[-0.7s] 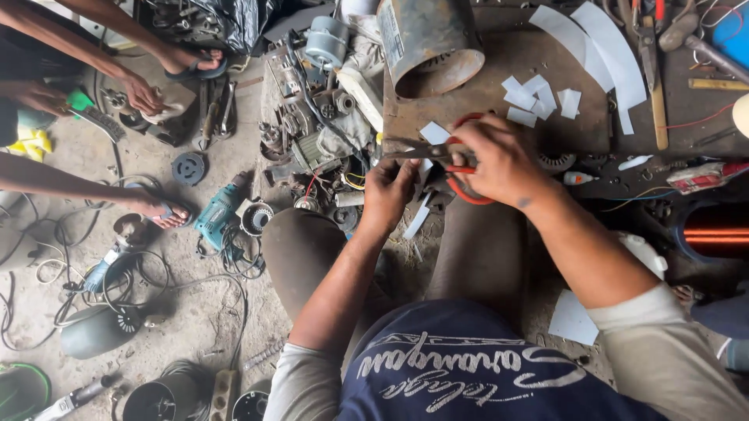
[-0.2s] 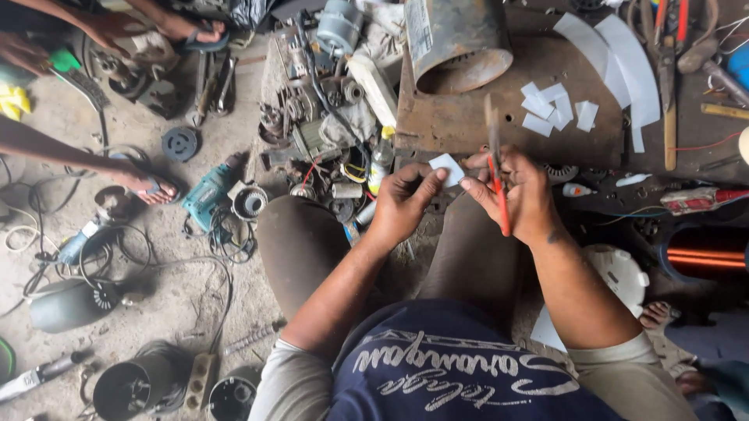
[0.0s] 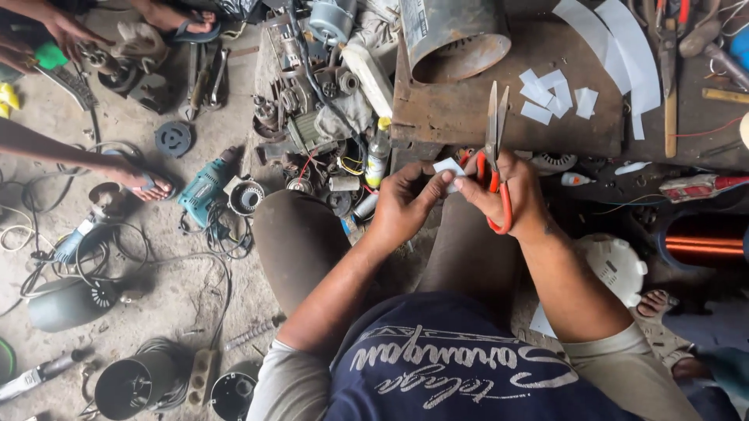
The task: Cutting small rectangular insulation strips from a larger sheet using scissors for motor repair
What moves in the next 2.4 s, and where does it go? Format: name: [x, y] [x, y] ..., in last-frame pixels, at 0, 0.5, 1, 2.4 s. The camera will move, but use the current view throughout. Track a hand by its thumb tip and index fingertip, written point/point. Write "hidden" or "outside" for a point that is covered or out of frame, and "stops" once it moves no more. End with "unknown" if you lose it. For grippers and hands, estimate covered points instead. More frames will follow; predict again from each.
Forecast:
red-handled scissors: [495, 164] [482, 220] [470, 223] [628, 48]
small white insulation paper piece: [449, 172] [437, 161] [436, 166] [397, 189]
left hand: [452, 175]/[446, 187] [431, 160]/[429, 181] [432, 161]/[428, 185] [397, 200]/[398, 213]
right hand: [458, 181]/[468, 171] [469, 230]/[472, 231] [456, 221]/[471, 234] [630, 63]/[654, 44]

